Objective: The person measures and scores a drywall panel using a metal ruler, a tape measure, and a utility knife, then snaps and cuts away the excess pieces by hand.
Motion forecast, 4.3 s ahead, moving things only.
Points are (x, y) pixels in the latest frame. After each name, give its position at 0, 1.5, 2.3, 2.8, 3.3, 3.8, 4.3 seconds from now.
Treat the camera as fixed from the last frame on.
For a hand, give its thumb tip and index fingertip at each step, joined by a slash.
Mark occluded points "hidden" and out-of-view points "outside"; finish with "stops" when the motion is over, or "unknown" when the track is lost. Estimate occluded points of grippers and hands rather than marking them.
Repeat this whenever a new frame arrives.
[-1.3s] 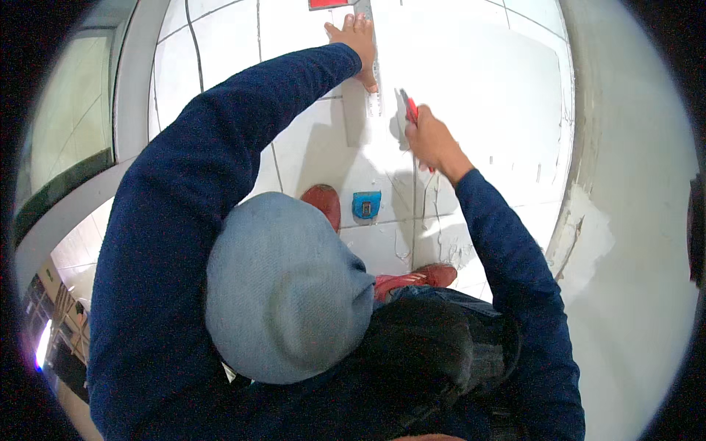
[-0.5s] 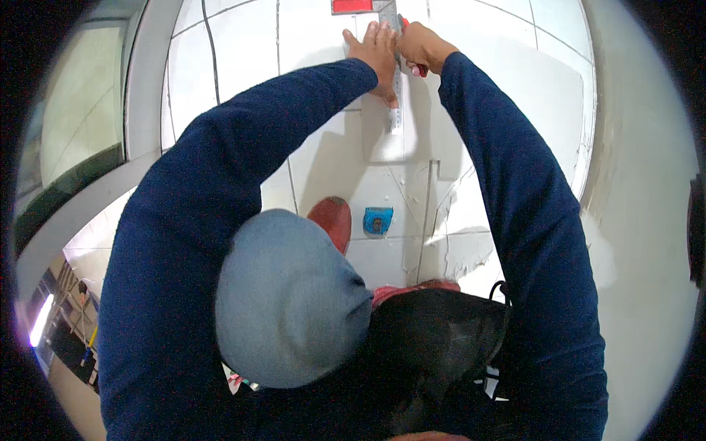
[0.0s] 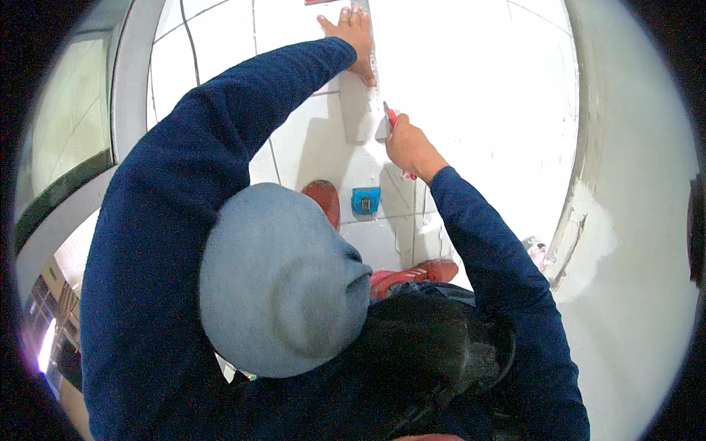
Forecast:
metal try square with red handle: (367, 33) (363, 27) (252, 9) stops
red utility knife: (393, 121) (477, 166) (472, 162) (401, 190) (485, 181) (525, 157) (589, 156)
large notched drywall panel: (463, 88) (463, 88) (459, 82) (464, 75) (464, 74) (484, 42) (472, 37)
thin curled drywall paper scrap: (436, 173) (436, 173) (440, 162) (394, 200) (401, 202) stops
left hand: (368, 80)/(365, 12) (340, 46)/(317, 31) (371, 70)/(326, 46) (368, 29)/(371, 37) (374, 39)/(380, 48) outside outside/(417, 2)
right hand: (394, 137)/(401, 131) (477, 155)/(472, 152) (468, 150)/(465, 147) (407, 194)/(404, 182) (471, 183)/(471, 176) (535, 143)/(530, 139) (594, 135)/(586, 118)

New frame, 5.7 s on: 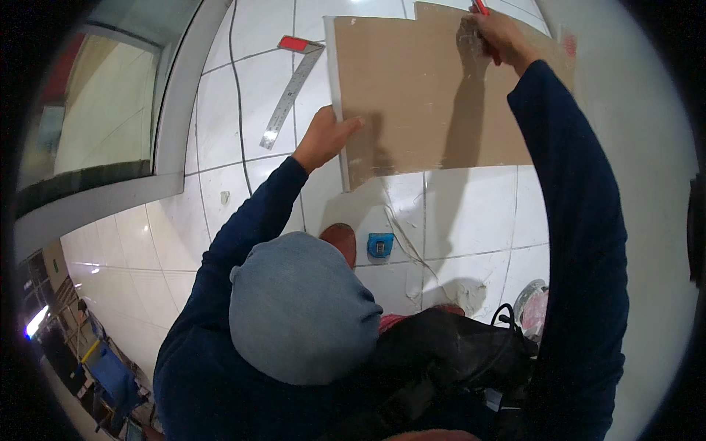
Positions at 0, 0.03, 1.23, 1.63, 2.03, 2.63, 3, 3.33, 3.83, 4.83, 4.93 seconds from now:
red utility knife: (485, 22) (489, 28) (367, 71) (368, 86) (385, 191) (446, 192) (468, 186) (493, 198) (513, 220) (481, 205) (479, 207)
large notched drywall panel: (447, 94) (450, 94) (440, 94) (440, 98) (442, 105) (477, 126) stops
narrow rectangular drywall strip: hidden hidden hidden hidden hidden (351, 123) (389, 143) (419, 162) (429, 216) (459, 183) (464, 189)
left hand: (359, 121)/(357, 118) (360, 119)/(358, 117) (356, 77)/(348, 82) (359, 78)/(351, 82) (357, 76)/(350, 76) (304, 97)/(319, 85) (330, 115)/(337, 109) (346, 139)/(348, 125) (373, 174)/(384, 146) (311, 124)/(311, 115) (325, 130)/(325, 120)
right hand: (469, 17)/(473, 30) (465, 22)/(469, 33) (355, 79)/(371, 73) (362, 99)/(372, 95) (387, 202)/(391, 197) (444, 180)/(431, 175) (457, 179)/(456, 180) (480, 197)/(481, 193) (502, 229)/(500, 222) (464, 206)/(468, 207) (463, 197)/(465, 203)

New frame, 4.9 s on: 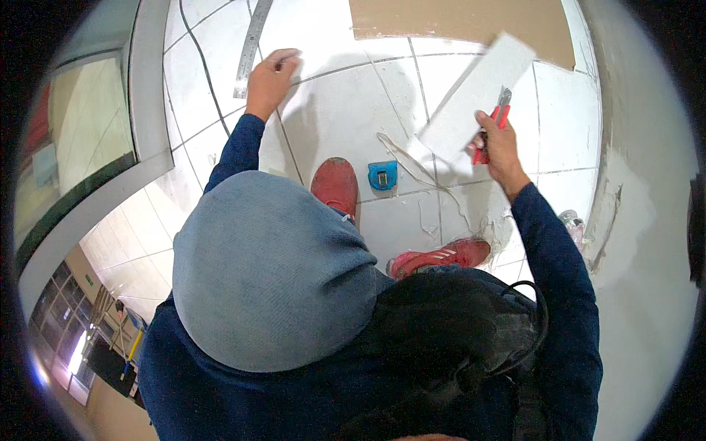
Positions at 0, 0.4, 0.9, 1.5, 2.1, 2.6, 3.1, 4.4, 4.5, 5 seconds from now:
red utility knife: (495, 123) (447, 140) (429, 155) (423, 150) (509, 96) (516, 83) (493, 91) (414, 106) (415, 105) (419, 116)
blue tape measure: (383, 175) (383, 175) (383, 175) (385, 160) (328, 98) (353, 102) (356, 100) (380, 101) stops
narrow rectangular drywall strip: (472, 101) (441, 107) stops
left hand: (297, 63)/(297, 53) (353, 87)/(352, 76) (352, 108)/(351, 96) (382, 180)/(394, 146) (344, 100)/(326, 99) (357, 100)/(343, 104) (355, 104)/(344, 101) (375, 100)/(362, 103) stops
right hand: (474, 113)/(478, 120) (436, 138)/(431, 142) (423, 160)/(420, 156) (406, 155)/(403, 150) (490, 87)/(491, 99) (500, 78)/(501, 84) (480, 94)/(484, 87) (416, 126)/(423, 109) stops

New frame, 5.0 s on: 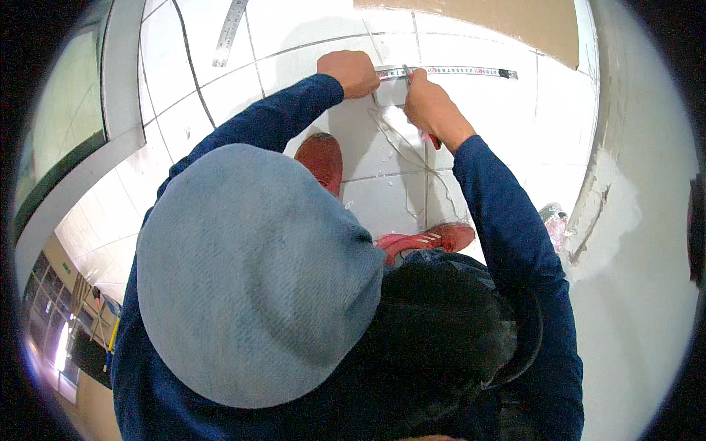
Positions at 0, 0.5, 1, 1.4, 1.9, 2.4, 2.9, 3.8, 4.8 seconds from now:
red utility knife: (415, 94) (420, 102) (417, 100) (417, 92) (430, 111) (435, 116) (413, 116) (412, 114) (407, 118)
blue tape measure: (376, 76) (379, 93) (386, 103) (396, 105) (372, 103) (380, 106) (378, 106) (383, 108) (399, 115)
left hand: (368, 77)/(355, 77) (368, 100)/(364, 93) (374, 108)/(368, 101) (378, 112)/(371, 109) (368, 104)/(351, 105) (381, 106)/(359, 107) (382, 107)/(356, 99) (378, 112)/(364, 102) (381, 114)/(388, 85)
right hand: (413, 99)/(419, 85) (412, 98)/(419, 90) (409, 101)/(417, 91) (413, 106)/(421, 96) (420, 115)/(429, 104) (427, 121)/(434, 110) (414, 128)/(420, 117) stops

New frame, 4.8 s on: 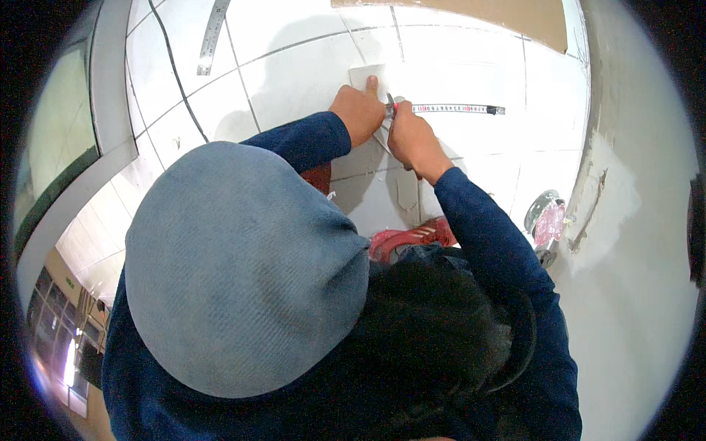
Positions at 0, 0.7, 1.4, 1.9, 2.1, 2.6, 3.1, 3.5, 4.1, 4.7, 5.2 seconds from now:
metal try square with red handle: (218, 13) (218, 13) outside outside (524, 106) (551, 193) (571, 172) (551, 159) (537, 156) (546, 171) (547, 167)
red utility knife: (394, 115) (419, 83) (477, 127) (572, 157) (535, 166) (503, 191) (486, 182) (475, 167) (454, 176) (462, 186) (463, 185)
blue tape measure: (385, 111) (336, 107) (283, 106) stops
narrow rectangular drywall strip: (428, 86) (421, 83) (463, 106) (453, 108) (453, 108) (453, 108) (461, 108) (466, 119) (477, 144) (489, 154) (489, 154)
left hand: (367, 112)/(372, 82) (335, 135)/(328, 80) (231, 5)/(209, 5) outside (451, 53)/(432, 52) (528, 67)/(524, 57) (440, 114)/(459, 70) (433, 120)/(462, 81) (465, 134)/(474, 101) (466, 140)/(486, 130) (472, 135)/(487, 125)
right hand: (397, 126)/(403, 114) (427, 97)/(421, 57) (480, 84)/(474, 107) (556, 159)/(553, 148) (521, 162)/(517, 138) (499, 180)/(497, 182) (492, 163)/(489, 166) (479, 147)/(473, 150) (463, 155)/(447, 158) (467, 169)/(456, 168) (470, 169)/(457, 168)

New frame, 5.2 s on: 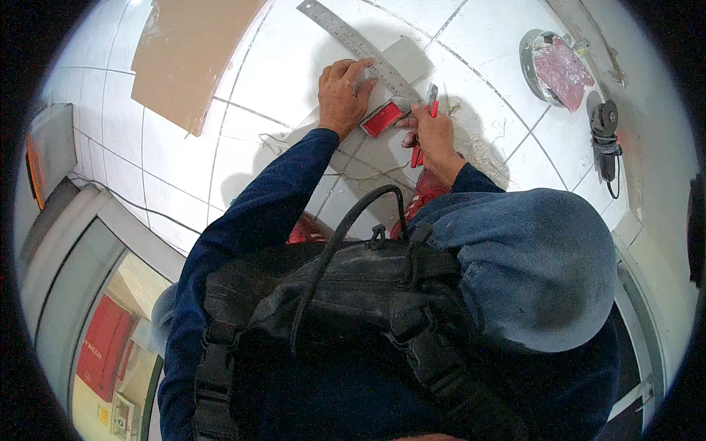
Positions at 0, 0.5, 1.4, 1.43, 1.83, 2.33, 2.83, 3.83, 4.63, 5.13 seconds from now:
left hand: (373, 82)/(372, 61) (391, 91)/(377, 60) (382, 82)/(382, 60) (383, 81)/(382, 60) (385, 80)/(379, 59) (384, 79)/(379, 59) (386, 81)/(380, 59) (387, 88)/(382, 59) (400, 125)/(391, 74) (397, 118)/(389, 74)

